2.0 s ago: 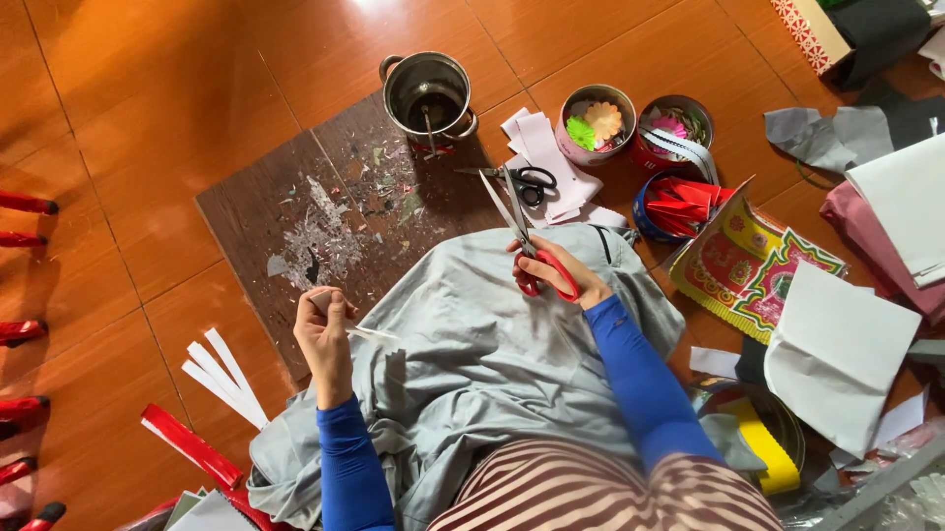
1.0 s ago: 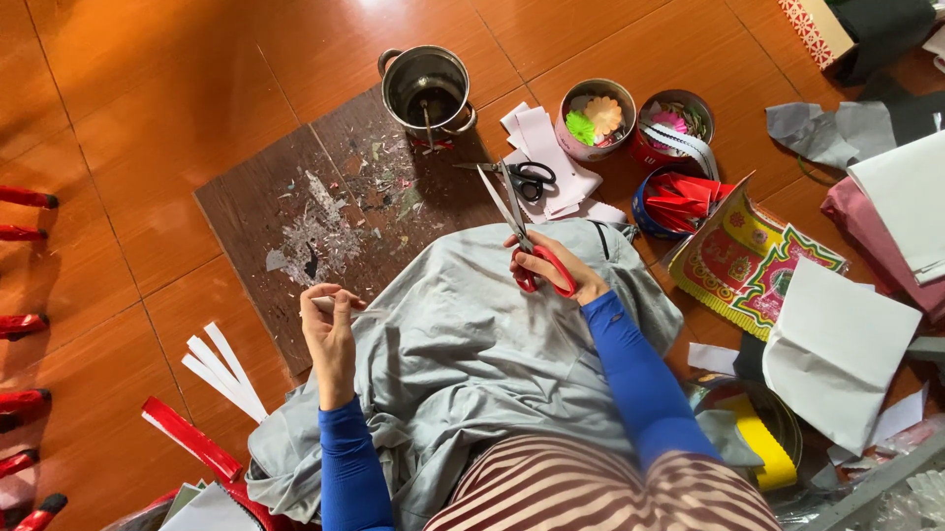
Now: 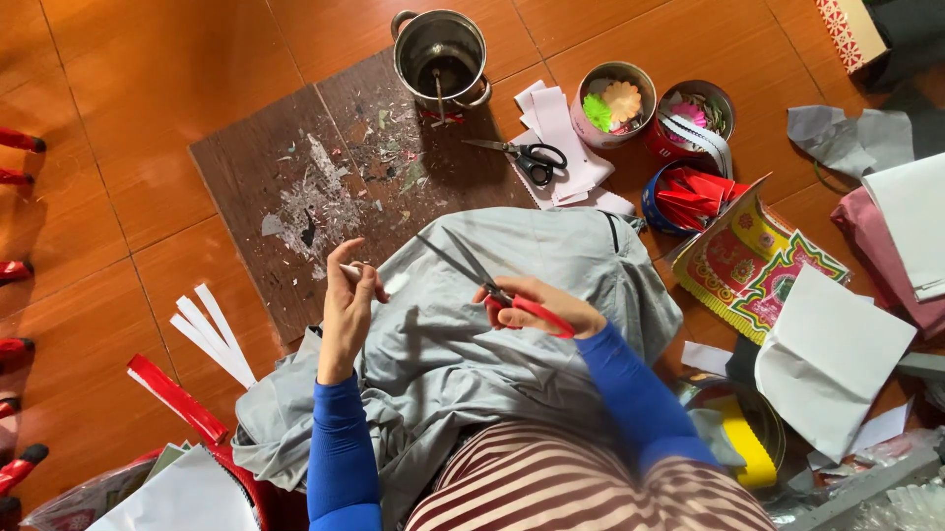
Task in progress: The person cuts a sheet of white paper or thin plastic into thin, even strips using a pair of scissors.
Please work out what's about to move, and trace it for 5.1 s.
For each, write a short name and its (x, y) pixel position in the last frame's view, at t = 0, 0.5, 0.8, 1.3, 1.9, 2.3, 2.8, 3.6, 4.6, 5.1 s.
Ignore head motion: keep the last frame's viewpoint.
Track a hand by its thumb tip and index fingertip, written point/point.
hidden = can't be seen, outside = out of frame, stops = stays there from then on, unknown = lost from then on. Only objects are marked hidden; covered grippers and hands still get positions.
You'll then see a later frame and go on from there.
red-handled scissors: (493, 292) (482, 304) (482, 305) (481, 308) (464, 318) (459, 321) (461, 320) (462, 320) (453, 305) (473, 259)
white paper strip: (375, 279) (376, 283) (385, 290) (381, 282) (379, 289) (383, 286) (386, 304) (378, 293) (425, 285) (451, 306)
left hand: (371, 268)/(362, 243) (380, 270)/(373, 248) (383, 272)/(373, 246) (378, 268)/(371, 255) (377, 272)/(382, 253) (387, 287)/(391, 260) (381, 291)/(392, 264) (386, 293)/(392, 264) (422, 293)/(428, 308) (451, 320)/(456, 322)
right hand: (498, 320)/(477, 301) (489, 333)/(466, 315) (486, 336)/(465, 317) (485, 339)/(463, 320) (471, 347)/(452, 330) (470, 354)/(449, 331) (471, 352)/(453, 329) (468, 347)/(452, 329) (481, 302)/(446, 318) (462, 298)/(457, 270)

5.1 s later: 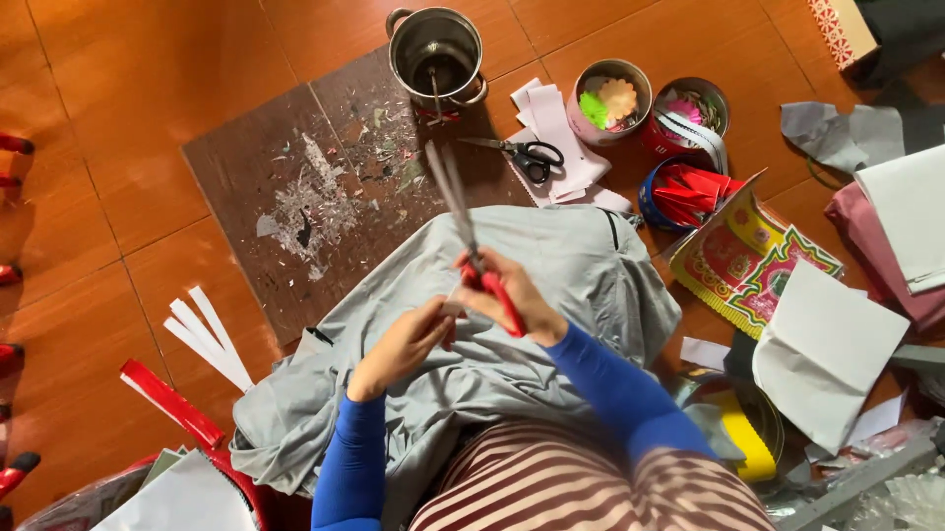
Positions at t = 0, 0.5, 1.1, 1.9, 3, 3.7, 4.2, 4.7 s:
red-handled scissors: (474, 260) (476, 285) (441, 326) (437, 330) (432, 325) (436, 331) (435, 321) (445, 313)
white paper strip: (452, 307) (375, 242) (330, 237) (324, 243) (363, 281) (385, 306) (405, 311) (415, 291)
left hand: (451, 321)/(456, 323) (388, 277)/(403, 286) (326, 237)/(345, 230) (321, 252)/(350, 247) (326, 252)/(348, 248) (327, 259)/(353, 256) (364, 264)/(367, 265) (389, 263)/(392, 264)
right hand: (463, 298)/(458, 271) (475, 298)/(465, 284) (434, 361)/(425, 331) (434, 364)/(430, 339) (430, 358)/(429, 336) (425, 356)/(432, 337) (425, 351)/(432, 327) (430, 331)/(437, 315)

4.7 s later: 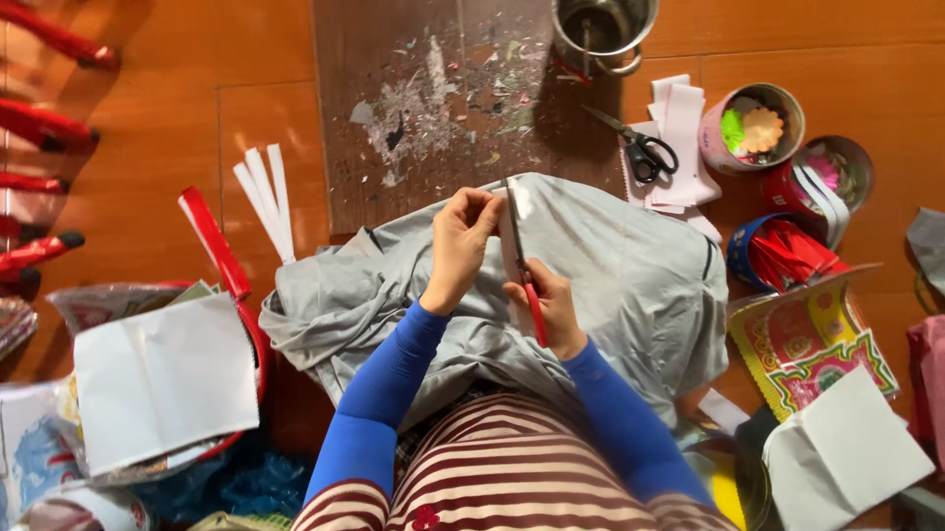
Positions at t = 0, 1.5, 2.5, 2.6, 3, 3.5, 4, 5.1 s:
red-handled scissors: (524, 273) (505, 271) (519, 262) (518, 259) (518, 267) (519, 269) (510, 270) (503, 274)
white paper strip: (508, 240) (454, 135) (476, 141) (476, 138) (463, 127) (489, 147) (472, 140) (461, 160)
left hand: (497, 203)/(498, 205) (447, 147)/(466, 156) (458, 144)/(492, 153) (461, 144)/(492, 153) (462, 149)/(482, 161) (466, 153)/(490, 170) (454, 154)/(478, 168) (440, 161)/(473, 178)
right hand: (504, 284)/(514, 272) (493, 307)/(498, 274) (497, 292)/(506, 257) (497, 290)/(507, 257) (502, 289)/(517, 266) (500, 293)/(515, 271) (492, 292)/(508, 271) (486, 296)/(498, 276)

